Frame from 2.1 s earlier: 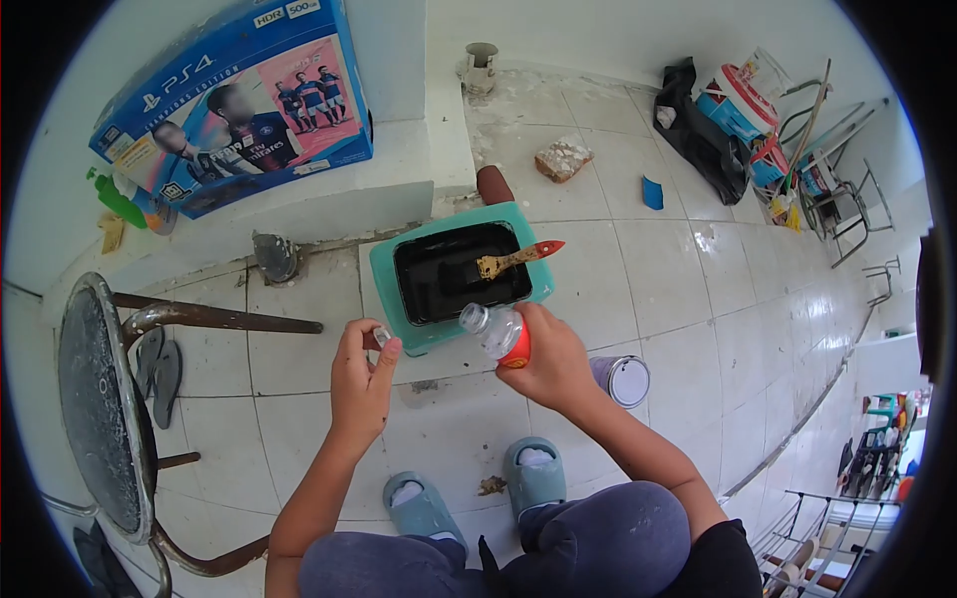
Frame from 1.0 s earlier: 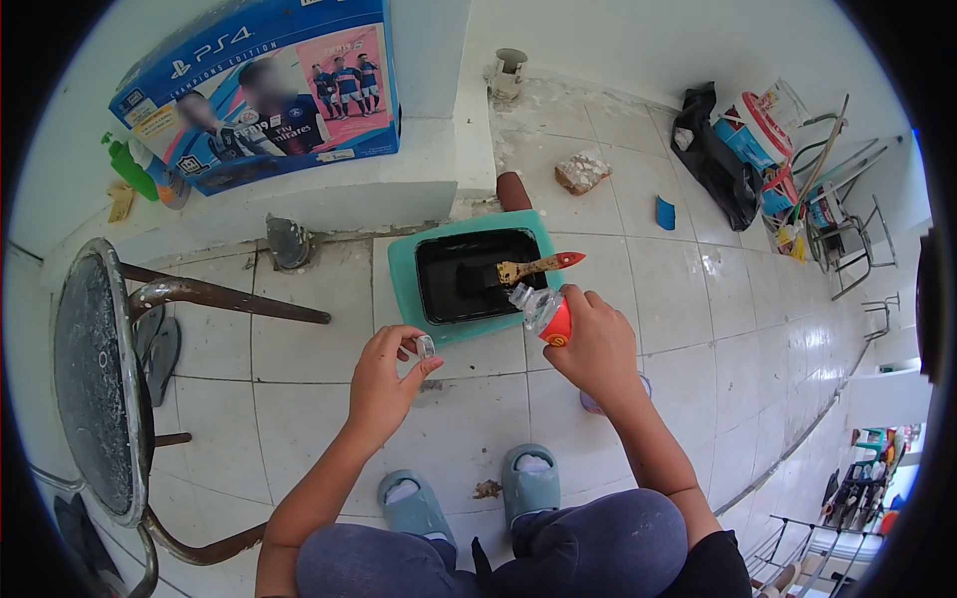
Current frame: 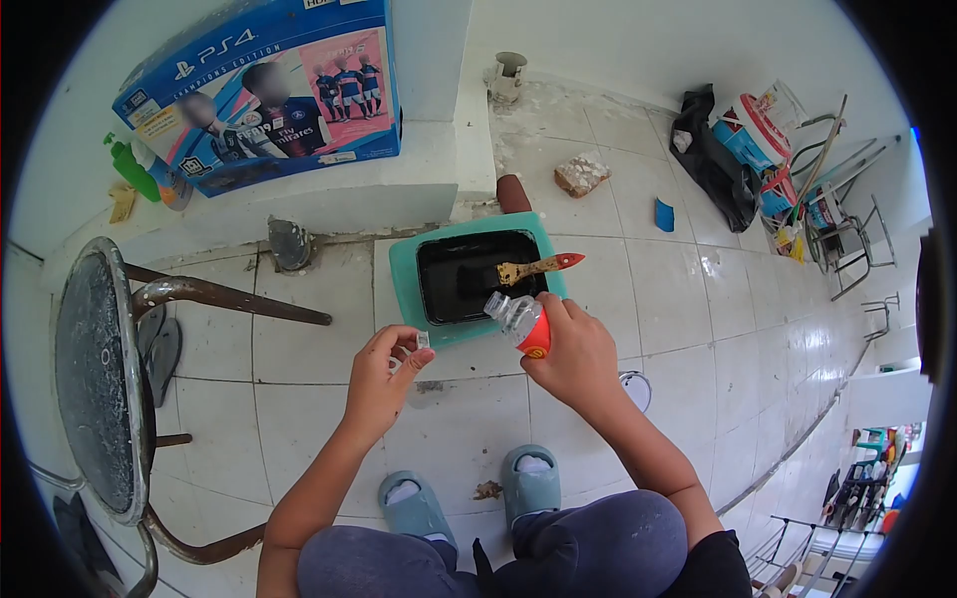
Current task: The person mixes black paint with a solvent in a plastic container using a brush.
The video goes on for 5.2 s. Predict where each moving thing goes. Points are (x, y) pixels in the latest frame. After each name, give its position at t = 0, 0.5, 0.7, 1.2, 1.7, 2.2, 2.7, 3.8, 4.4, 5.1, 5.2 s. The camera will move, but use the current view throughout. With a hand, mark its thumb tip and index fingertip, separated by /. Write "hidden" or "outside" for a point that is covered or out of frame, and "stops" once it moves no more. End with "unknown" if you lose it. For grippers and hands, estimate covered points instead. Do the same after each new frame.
clear solvent bottle with red label: (525, 323) (523, 316) (527, 311) (530, 314) (513, 336) (483, 369) (528, 435) (527, 367) stops
small bottle cap: (423, 341) (427, 347) (426, 345) (430, 348) (431, 343) (443, 358) (475, 410) (543, 369) stops
paintbrush with red-tipped wooden handle: (525, 269) (525, 269) (525, 269) (525, 269) (525, 269) (525, 269) (525, 269) (522, 269) (494, 289) (497, 270) (489, 277)
left hand: (436, 351)/(420, 341) (441, 359)/(422, 346) (442, 360)/(424, 340) (445, 366)/(427, 338) (445, 362)/(431, 336) (454, 380)/(441, 351) (461, 414)/(500, 399) (470, 331)/(416, 246) (468, 338)/(409, 260) (460, 338)/(411, 258) (460, 340)/(412, 259)
right hand: (536, 357)/(544, 303) (542, 348)/(547, 296) (539, 347)/(549, 294) (546, 348)/(556, 297) (511, 362)/(524, 310) (491, 389)/(492, 341) (555, 447)/(494, 460) (591, 316)/(593, 285) (517, 260)/(514, 269) (520, 238)/(520, 252) (511, 243)/(511, 256)

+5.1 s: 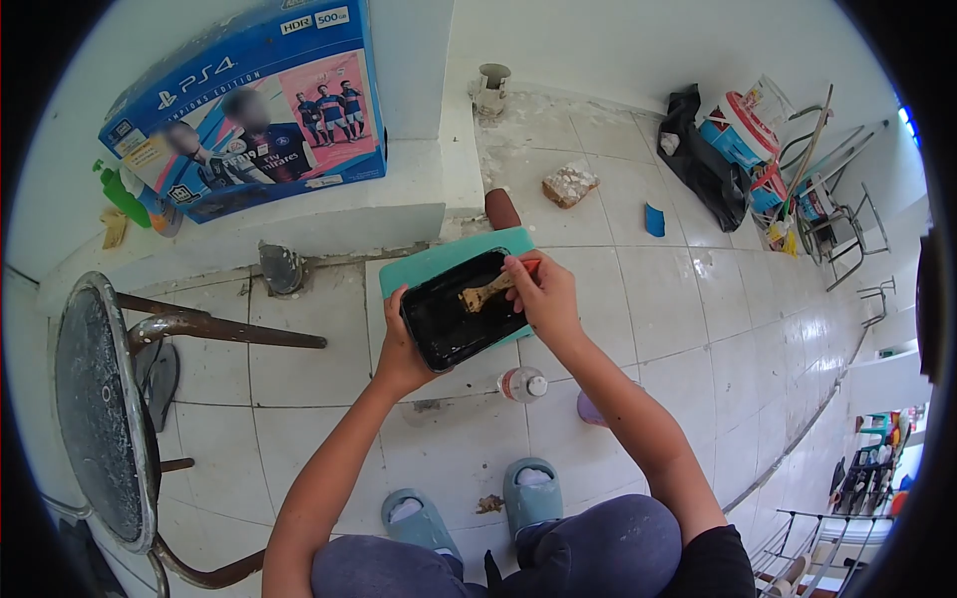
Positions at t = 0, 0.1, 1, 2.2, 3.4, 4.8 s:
paintbrush with red-tipped wooden handle: (487, 290) (480, 297) (495, 302) (485, 294) (486, 311) (497, 302)
right hand: (508, 258)/(510, 271) (499, 264)/(500, 276) (517, 265)/(516, 283) (506, 261)/(504, 276) (507, 285)/(503, 294) (543, 279)/(521, 289)

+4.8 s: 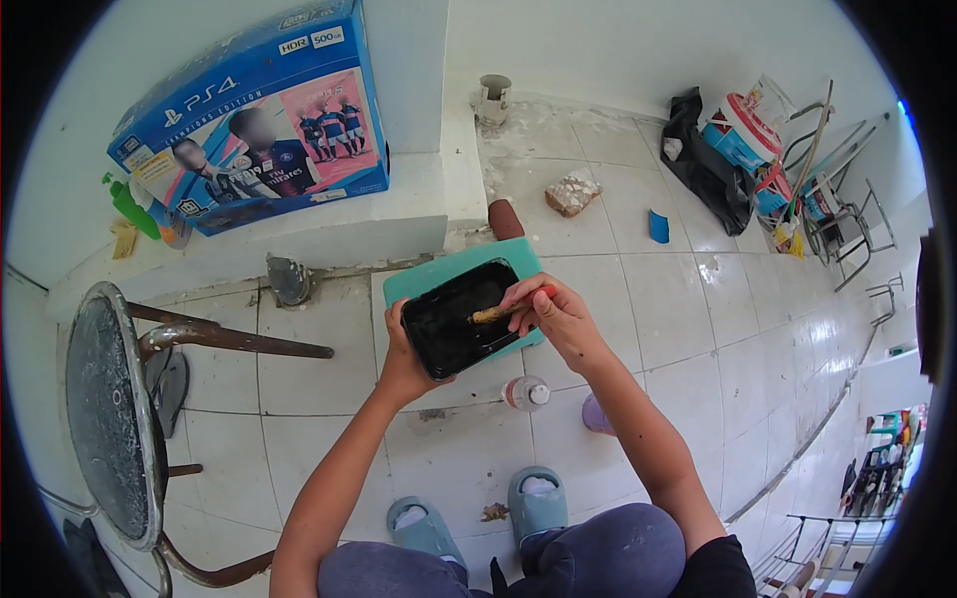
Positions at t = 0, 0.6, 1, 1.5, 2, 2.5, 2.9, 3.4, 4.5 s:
paintbrush with red-tipped wooden handle: (495, 312) (485, 320) (507, 314) (523, 306) (463, 325) (466, 329) (464, 326) (465, 324) (458, 308)
right hand: (539, 288)/(518, 299) (489, 291)/(497, 327) (504, 269)/(515, 308) (555, 243)/(561, 298) (483, 276)/(495, 325) (501, 268)/(504, 323) (503, 264)/(506, 321) (505, 262)/(506, 319) (476, 280)/(474, 310)

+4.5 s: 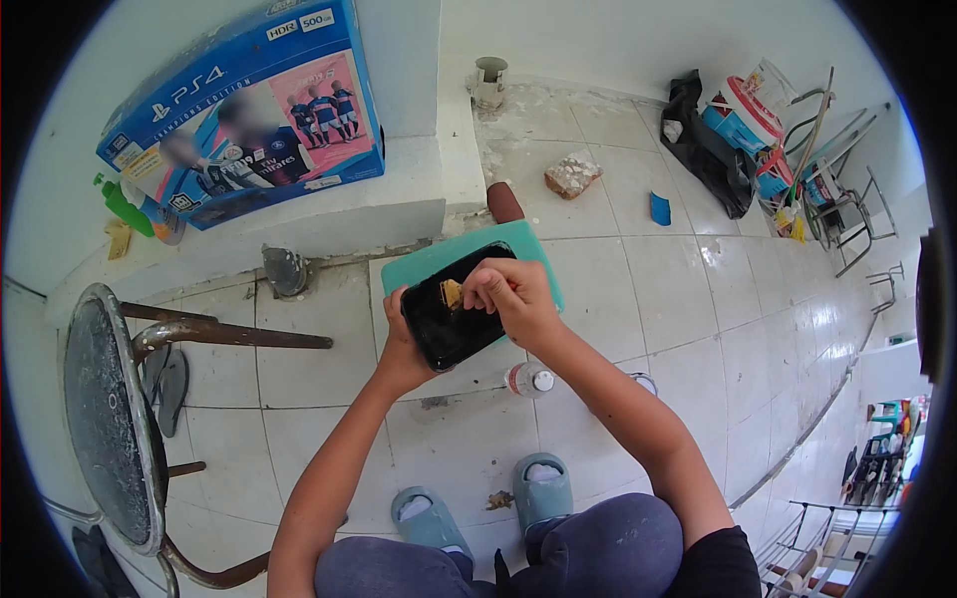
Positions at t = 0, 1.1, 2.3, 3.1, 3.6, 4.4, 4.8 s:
paintbrush with red-tipped wooden handle: (459, 293) (501, 260) hidden (440, 313) (477, 292) (485, 303) (461, 311)
right hand: (476, 264)/(476, 296) (483, 232)/(508, 257) (452, 280)/(487, 288) (431, 296)/(459, 316) (508, 246)/(518, 298) (490, 267)/(505, 309) (477, 263)/(483, 314)

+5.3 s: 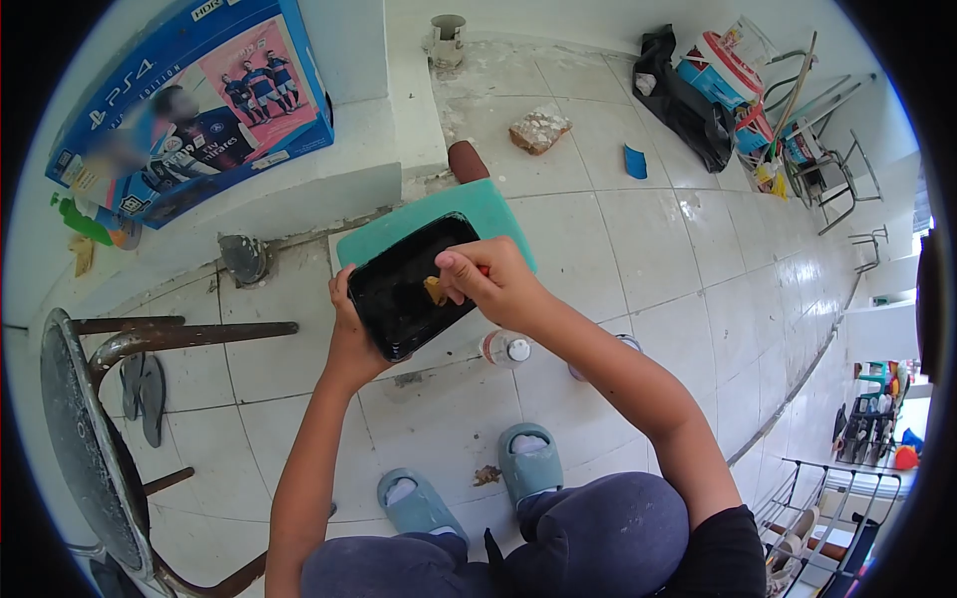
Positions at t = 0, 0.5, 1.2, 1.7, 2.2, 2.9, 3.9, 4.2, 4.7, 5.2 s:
paintbrush with red-tipped wooden handle: (441, 269) (465, 256) (433, 280) (414, 289) (450, 262) (417, 278) (405, 306) (400, 300) (415, 314) (451, 264)
left hand: (411, 345)/(346, 262) (411, 344)/(342, 270) (408, 342)/(347, 271) (404, 342)/(346, 273) (410, 348)/(356, 273) (410, 348)/(366, 274) (413, 345)/(346, 272) (410, 342)/(348, 272) (410, 345)/(347, 273) (411, 343)/(360, 272)

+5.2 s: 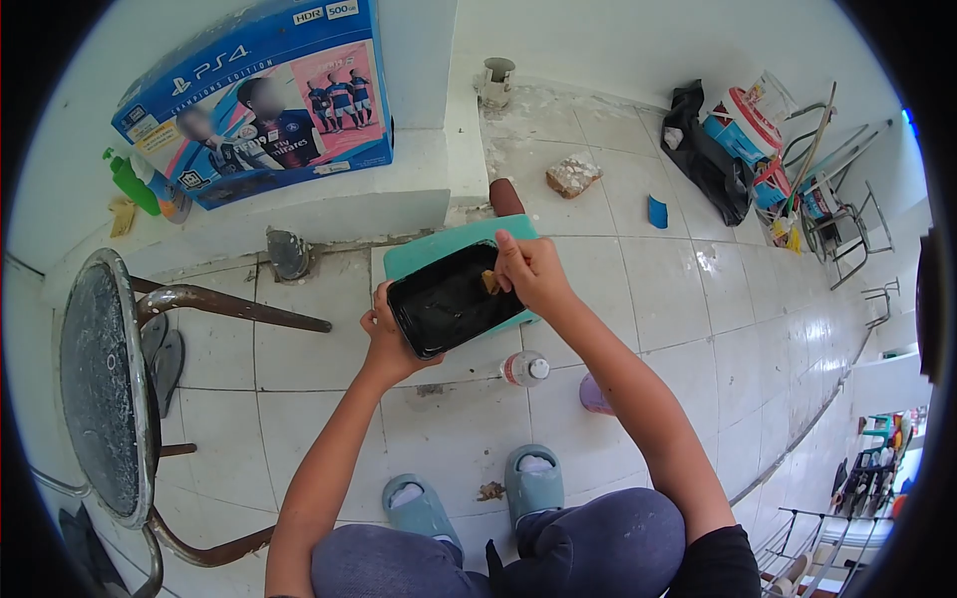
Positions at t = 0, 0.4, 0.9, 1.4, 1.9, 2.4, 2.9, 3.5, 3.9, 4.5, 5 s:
paintbrush with red-tipped wooden handle: (493, 280) (496, 301) (461, 315) (472, 286) (513, 287) (467, 315) (487, 284) (494, 280) (493, 285) (499, 291) (459, 312)
right hand: (498, 231)/(507, 280) (506, 237)/(522, 289) (478, 259)/(488, 308) (492, 248)/(498, 292) (531, 224)/(546, 275) (478, 257)/(502, 305) (518, 220)/(531, 282) (510, 221)/(524, 283) (493, 227)/(509, 285) (514, 228)/(526, 280) (468, 272)/(480, 317)

